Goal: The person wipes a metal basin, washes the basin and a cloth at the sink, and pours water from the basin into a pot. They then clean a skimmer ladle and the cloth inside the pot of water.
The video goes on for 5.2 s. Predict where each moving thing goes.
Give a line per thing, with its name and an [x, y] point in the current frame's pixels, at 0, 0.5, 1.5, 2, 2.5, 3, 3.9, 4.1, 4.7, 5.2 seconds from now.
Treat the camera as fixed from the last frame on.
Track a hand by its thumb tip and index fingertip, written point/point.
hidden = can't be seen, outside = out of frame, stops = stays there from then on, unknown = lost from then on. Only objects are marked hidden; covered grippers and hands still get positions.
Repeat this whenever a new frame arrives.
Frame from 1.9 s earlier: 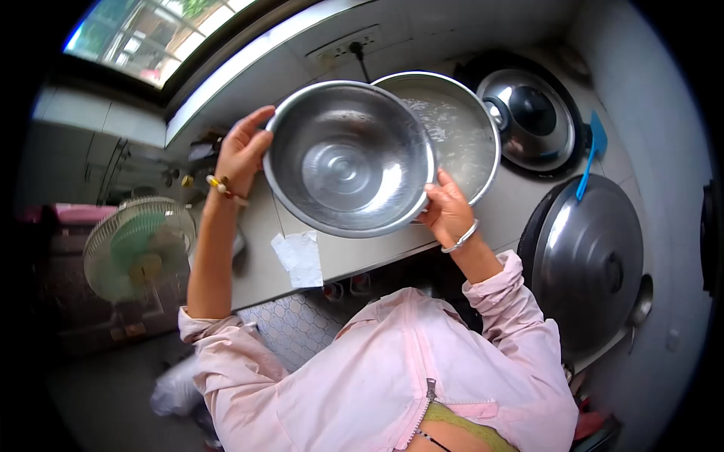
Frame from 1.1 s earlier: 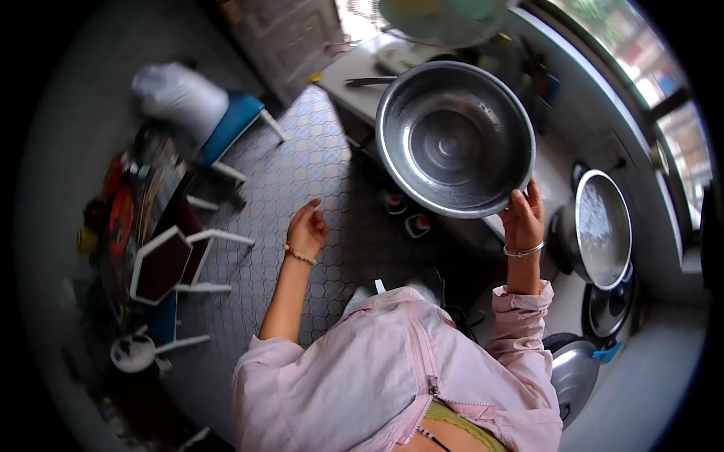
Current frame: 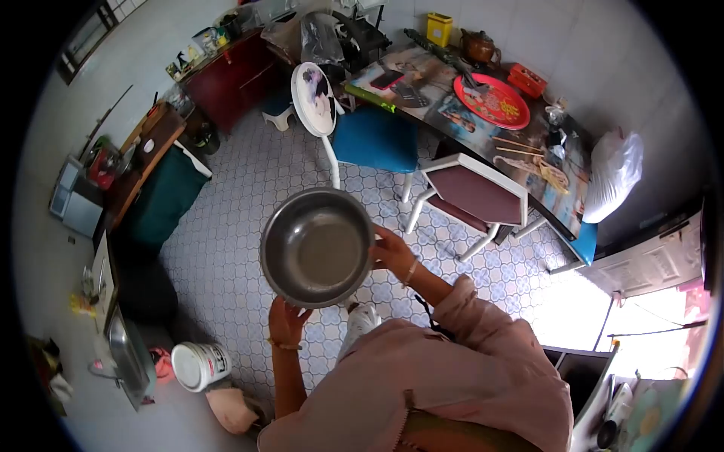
round steel basin: [318, 247] [230, 175] [213, 190] [208, 160] [201, 173] [200, 172] [212, 160] [201, 182] [162, 237] [204, 286]
red-cased smartphone: [387, 79] [387, 79] [408, 80] [423, 86] [423, 93] stops
left hand: [278, 293]/[290, 288] [215, 210]/[221, 205] [219, 208]/[223, 207] [210, 179]/[219, 176] [202, 189]/[207, 198] [204, 188]/[208, 194] [223, 175]/[224, 177] [217, 201]/[217, 201] [185, 254]/[183, 253] [245, 277]/[247, 275]
right hand: [369, 250]/[365, 226] [328, 121]/[323, 115] [400, 85]/[416, 72] [416, 92]/[436, 80] [437, 102]/[444, 102] [438, 102]/[443, 102] [409, 67]/[411, 65] [362, 53]/[361, 51] [178, 173]/[173, 179] [191, 255]/[201, 269]

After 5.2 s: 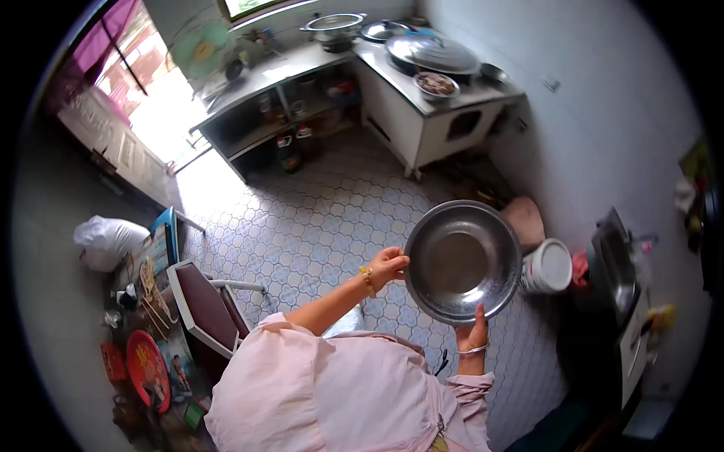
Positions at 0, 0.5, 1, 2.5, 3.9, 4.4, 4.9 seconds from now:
round steel basin: [463, 262] [346, 125] [339, 79] [344, 63] [343, 65] [329, 56] [336, 53]
white paper tissue: hidden [280, 65] [280, 65] [269, 61] [297, 63] [345, 55] [323, 68]
left hand: [410, 258]/[408, 261] [299, 140]/[296, 143] [295, 86]/[300, 90] [268, 59]/[271, 58] [299, 64]/[300, 64] [341, 55]/[341, 55] [319, 68]/[324, 71]
right hand: [482, 305]/[476, 296] [369, 146]/[364, 146] [354, 86]/[352, 91] [346, 65]/[348, 70] [346, 66]/[348, 71] [330, 61]/[331, 64] [342, 57]/[344, 59]

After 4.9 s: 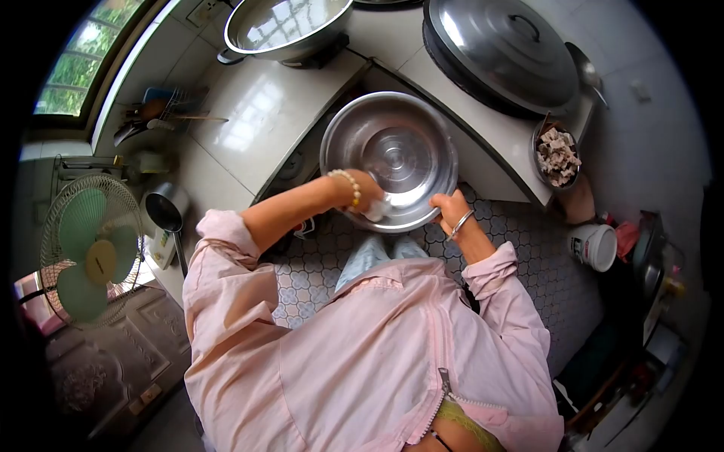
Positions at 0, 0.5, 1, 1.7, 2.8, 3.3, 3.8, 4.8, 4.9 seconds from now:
round steel basin: [389, 162] [389, 151] [398, 147] [397, 146] [398, 150] [411, 144] [415, 153] [493, 200] [513, 217]
white paper tissue: [378, 208] [384, 111] [426, 192] [412, 128] hidden [383, 152] [446, 196] [540, 231] [559, 234]
left hand: [364, 204]/[374, 201] [366, 125]/[371, 120] [422, 196]/[416, 198] [396, 120]/[399, 114] [356, 121]/[351, 119] [375, 158]/[367, 146] [429, 181]/[427, 183] [507, 204]/[511, 210] [525, 207]/[529, 213]
right hand: [431, 198]/[428, 186] [428, 198]/[427, 180] [430, 186]/[439, 167] [430, 187]/[427, 180] [437, 193]/[434, 186] [441, 193]/[450, 166] [444, 185]/[446, 177] [510, 235]/[505, 229] [525, 252]/[520, 245]

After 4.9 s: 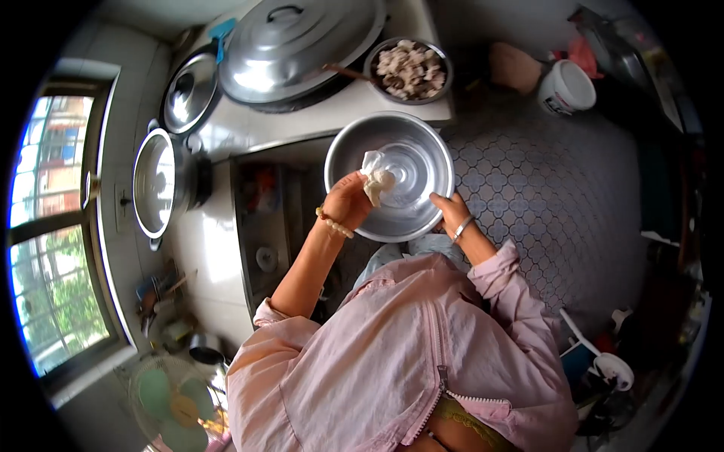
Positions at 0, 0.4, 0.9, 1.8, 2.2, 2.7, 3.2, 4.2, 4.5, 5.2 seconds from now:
round steel basin: [389, 176] [532, 142] [620, 143] [688, 277] [687, 313] [680, 340] [684, 339] [702, 288] hidden hidden
white paper tissue: [377, 177] [526, 125] [619, 102] [686, 201] [696, 242] [683, 292] [680, 272] hidden hidden hidden
left hand: [361, 174]/[374, 171] [516, 119]/[523, 121] [618, 97]/[619, 98] [687, 197]/[687, 200] [697, 240]/[696, 242] [685, 290]/[684, 291] [677, 275]/[677, 274] [687, 263]/[687, 261] [685, 247]/[684, 245] unknown
right hand: [430, 193]/[426, 189] [556, 176]/[553, 170] [632, 172]/[627, 170] [684, 289]/[682, 285] [684, 318]/[682, 317] [678, 343]/[677, 343] [685, 341]/[683, 342] [699, 302]/[698, 298] unknown

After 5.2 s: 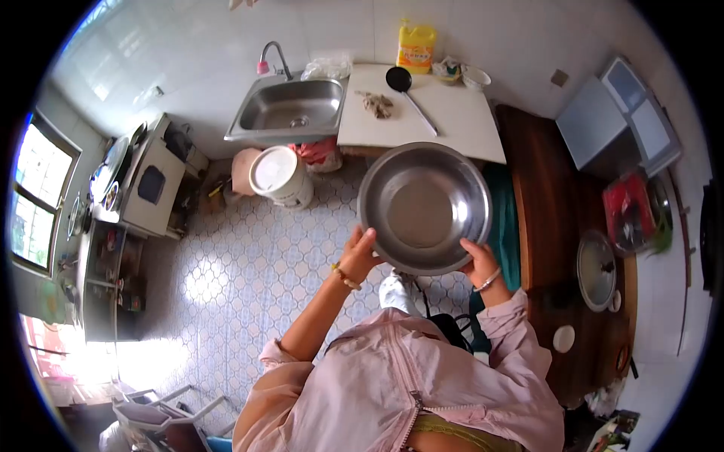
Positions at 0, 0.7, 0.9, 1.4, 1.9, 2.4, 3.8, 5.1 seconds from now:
round steel basin: [424, 208] [356, 48] [367, 43] [379, 43] [380, 42] [374, 43] [291, 91] [147, 169]
beige dishcloth: [376, 104] [376, 104] [376, 104] [376, 104] [376, 104] [376, 104] [246, 141] [141, 234]
left hand: [368, 229]/[378, 221] [334, 60]/[340, 65] [346, 51]/[349, 57] [357, 46]/[360, 53] [358, 45]/[361, 51] [350, 51]/[355, 56] [236, 135]/[240, 138] [129, 231]/[132, 228]
right hand: [464, 239]/[458, 233] [416, 21]/[418, 23] [404, 11]/[408, 17] [407, 20]/[411, 28] [406, 19]/[411, 27] [406, 34]/[410, 40] [308, 98]/[306, 99] [155, 166]/[156, 169]

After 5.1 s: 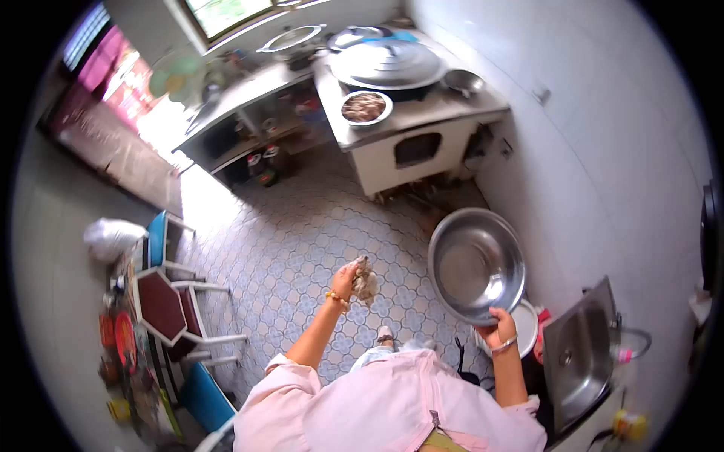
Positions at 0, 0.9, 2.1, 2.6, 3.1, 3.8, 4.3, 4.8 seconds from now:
round steel basin: [476, 266] [591, 362] [584, 349] [586, 348] [593, 340] stops
beige dishcloth: [363, 281] [599, 316] [588, 358] [582, 361] [579, 340] [611, 358] [597, 345] hidden
left hand: [354, 266]/[362, 263] [604, 304]/[603, 295] [596, 331]/[593, 328] [567, 366]/[568, 367] [583, 324]/[586, 320] [599, 362]/[597, 359] [602, 332]/[603, 327] [595, 358]/[599, 357]
right hand: [492, 308]/[486, 298] [583, 387]/[578, 383] [578, 373]/[575, 367] [580, 375]/[579, 369] [585, 362]/[582, 358] [586, 366]/[586, 359] stops

